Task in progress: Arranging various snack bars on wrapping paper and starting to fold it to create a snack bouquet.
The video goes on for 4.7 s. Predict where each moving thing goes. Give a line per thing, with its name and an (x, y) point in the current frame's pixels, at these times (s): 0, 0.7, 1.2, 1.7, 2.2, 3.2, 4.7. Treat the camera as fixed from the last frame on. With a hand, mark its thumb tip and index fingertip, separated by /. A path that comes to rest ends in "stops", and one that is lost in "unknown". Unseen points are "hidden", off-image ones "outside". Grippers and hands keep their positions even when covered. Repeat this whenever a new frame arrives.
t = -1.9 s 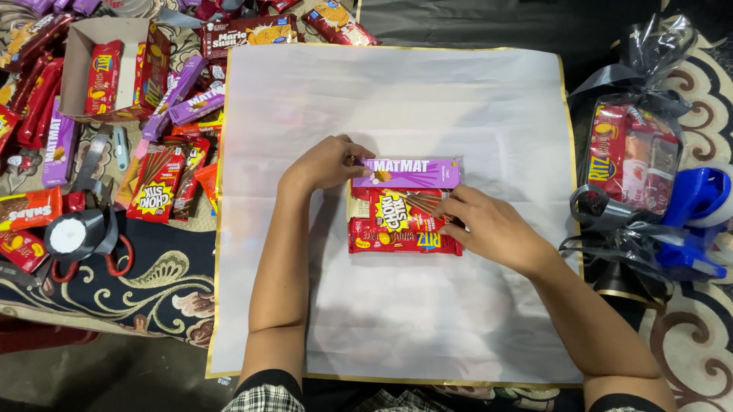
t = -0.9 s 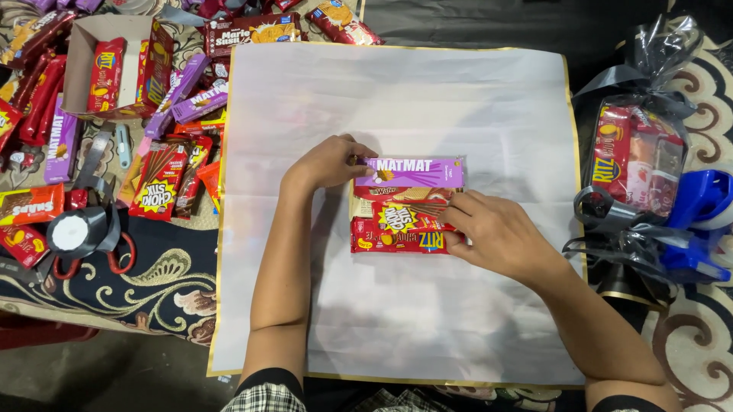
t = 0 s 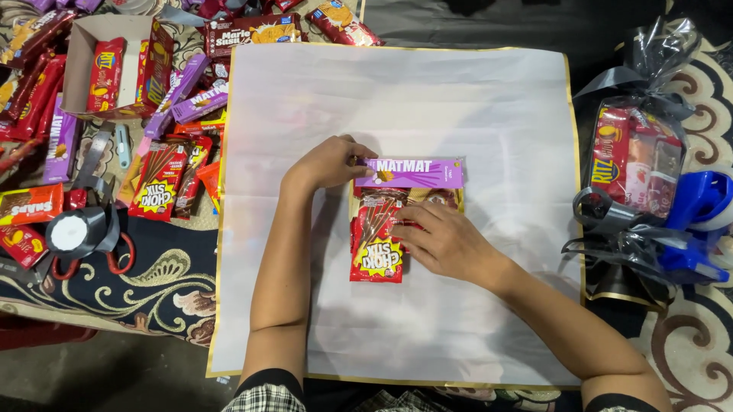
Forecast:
red Choki Stix packet: (379, 237) (376, 238) (375, 234) (393, 224) (144, 132) (177, 172) (177, 172)
orange and yellow Snaps packet: (211, 182) (211, 182) (211, 182) (211, 182) (211, 182) (121, 163) (374, 219)
left hand: (372, 171)/(372, 159) (371, 172)/(371, 160) (383, 174)/(385, 161) (404, 265)/(399, 206) (142, 158)/(137, 147) (95, 169)/(105, 159) (374, 252)/(376, 233)
right hand: (404, 240)/(394, 231) (412, 223)/(392, 220) (400, 235)/(399, 228) (408, 230)/(407, 218) (443, 171)/(445, 153) (441, 172)/(437, 160) (429, 187)/(432, 161)

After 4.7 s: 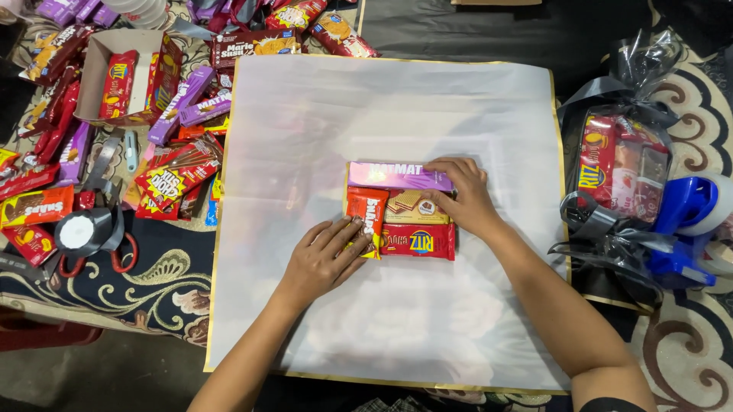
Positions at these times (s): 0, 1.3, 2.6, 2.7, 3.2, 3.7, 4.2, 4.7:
orange and yellow Snaps packet: (365, 221) (362, 221) (344, 241) stops
left hand: (368, 255)/(370, 237) (361, 257)/(365, 236) (290, 188)/(277, 162) (260, 169)/(222, 143) (311, 148)/(283, 116) (388, 187)/(360, 144) (335, 182)/(335, 146) (315, 177)/(283, 163)
right hand: (424, 193)/(427, 168) (427, 195)/(425, 178) (468, 158)/(460, 150) (479, 153)/(464, 151) (475, 156)/(459, 156) (474, 157)/(455, 161) stops

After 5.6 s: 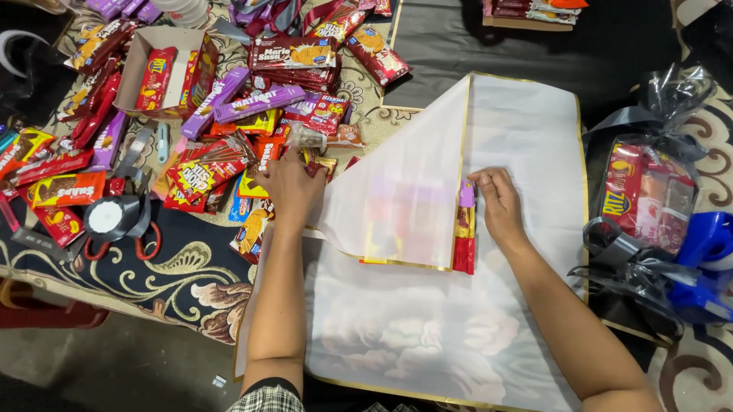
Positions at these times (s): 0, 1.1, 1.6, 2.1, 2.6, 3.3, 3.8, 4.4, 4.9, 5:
small blue and pink candy packet: (240, 204) (240, 204) (240, 204) (240, 204) (227, 199) (222, 214) (210, 201) (350, 166) (445, 227) (438, 233)
bunch of small red and yellow-purple snack packets: (320, 168) (206, 144) (144, 189) (244, 231) (241, 220) (218, 226) (213, 225) (317, 229) (391, 189) (350, 175)
left hand: (323, 172)/(298, 155) (199, 144)/(192, 139) (126, 189)/(135, 173) (248, 208)/(229, 215) (243, 200)/(229, 200) (224, 208)/(221, 206) (210, 210)/(198, 227) (337, 191)/(345, 189) (366, 142)/(376, 147) (328, 125)/(346, 140)
right hand: (487, 174)/(471, 177) (484, 174)/(471, 178) (483, 176)/(474, 181) (486, 175)/(475, 180) (483, 172)/(475, 174) (479, 170)/(460, 162) (395, 179)/(377, 158) (441, 181)/(429, 165) (444, 218)/(453, 190) (437, 224)/(449, 194)

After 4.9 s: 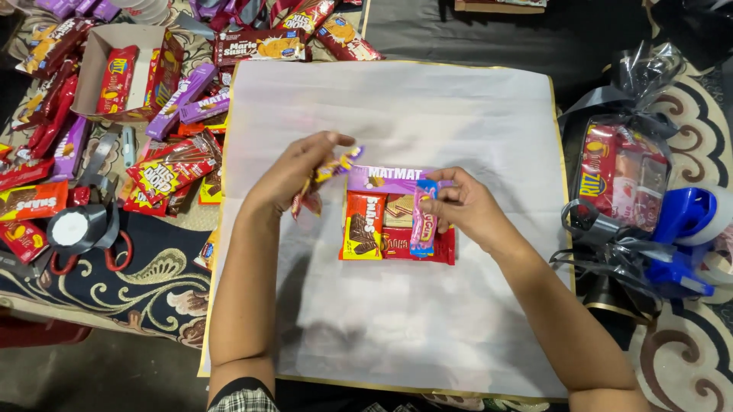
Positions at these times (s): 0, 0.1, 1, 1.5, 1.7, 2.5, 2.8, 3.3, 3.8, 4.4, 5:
small blue and pink candy packet: (424, 217) (417, 224) (466, 202) stops
bunch of small red and yellow-purple snack packets: (322, 179) (298, 167) (305, 174) stops
red Biskuat packet: (293, 108) (293, 108) (293, 108) (293, 108) (293, 108) hidden hidden hidden (161, 95) (419, 192) (412, 232)
left hand: (335, 134)/(348, 139) (296, 118)/(319, 134) (256, 175)/(215, 150) (329, 203)/(338, 182) (332, 208)/(343, 185) (289, 174)/(293, 159) (259, 145)/(254, 139) (248, 141)/(243, 138) (193, 124)/(138, 103) (397, 206)/(409, 141) (372, 166)/(385, 152)
right hand: (421, 208)/(429, 180) (415, 214)/(426, 184) (483, 160)/(485, 161) (483, 157)/(487, 164) (480, 159)/(485, 165) (486, 156)/(484, 167) (482, 156)/(484, 167) (480, 156)/(485, 166) (484, 155)/(485, 166) (431, 193)/(432, 177) (432, 229)/(431, 208)

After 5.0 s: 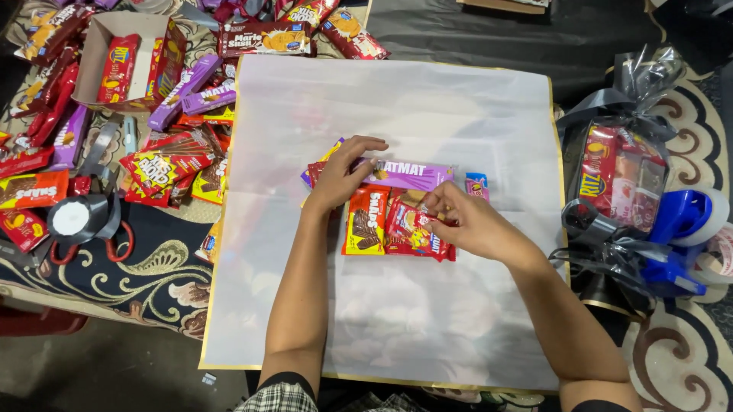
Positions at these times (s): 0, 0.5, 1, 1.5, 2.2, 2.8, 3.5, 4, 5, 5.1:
red Biskuat packet: (415, 227) (412, 237) (405, 220) (403, 221) (405, 214) (406, 212) (406, 214) (406, 220) stops
left hand: (375, 161)/(389, 147) (388, 176)/(393, 159) (388, 179)/(392, 161) (389, 174)/(392, 162) (369, 161)/(383, 154) (377, 179)/(379, 141) (379, 179)/(389, 162) (377, 179)/(389, 161) (361, 151)/(382, 161) (376, 173)/(380, 165)
right hand: (433, 225)/(432, 204) (427, 212)/(426, 201) (406, 248)/(404, 221) (410, 246)/(411, 230) (375, 257)/(376, 232) (378, 249)/(378, 228) (378, 250)/(378, 230) (403, 219)/(404, 202) (448, 197)/(447, 186) (448, 197)/(447, 185)

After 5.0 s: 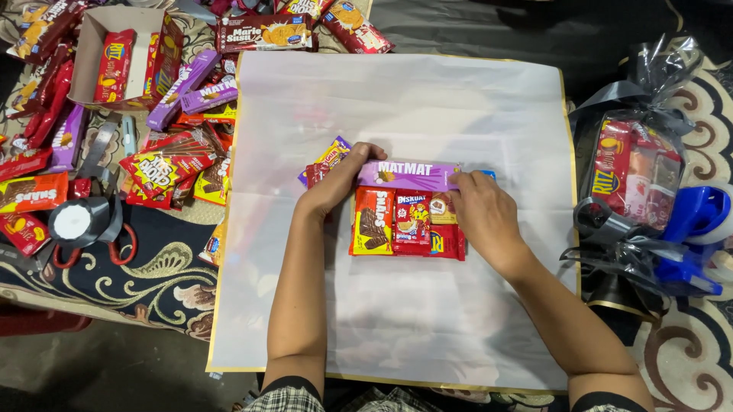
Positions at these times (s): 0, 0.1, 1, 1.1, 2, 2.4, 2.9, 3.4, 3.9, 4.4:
purple Matmat bar: (410, 174) (410, 175) (411, 174) (411, 174) (411, 174) (411, 174) (412, 172) (410, 172) (418, 174) (426, 174)
left hand: (366, 148)/(387, 157) (381, 170)/(384, 162) (388, 171)/(384, 160) (390, 172)/(384, 160) (390, 172)/(384, 160) (390, 173)/(384, 160) (391, 172)/(384, 159) (389, 172)/(382, 163) (397, 176)/(416, 162) (420, 181)/(430, 167)
right hand: (454, 194)/(454, 182) (454, 193)/(453, 182) (383, 251)/(385, 234) (387, 252)/(389, 239) (420, 244)/(422, 232) (411, 245)/(420, 236) (441, 254)/(448, 257) (598, 312)/(593, 312) (566, 250)/(580, 244) (449, 212)/(450, 191)

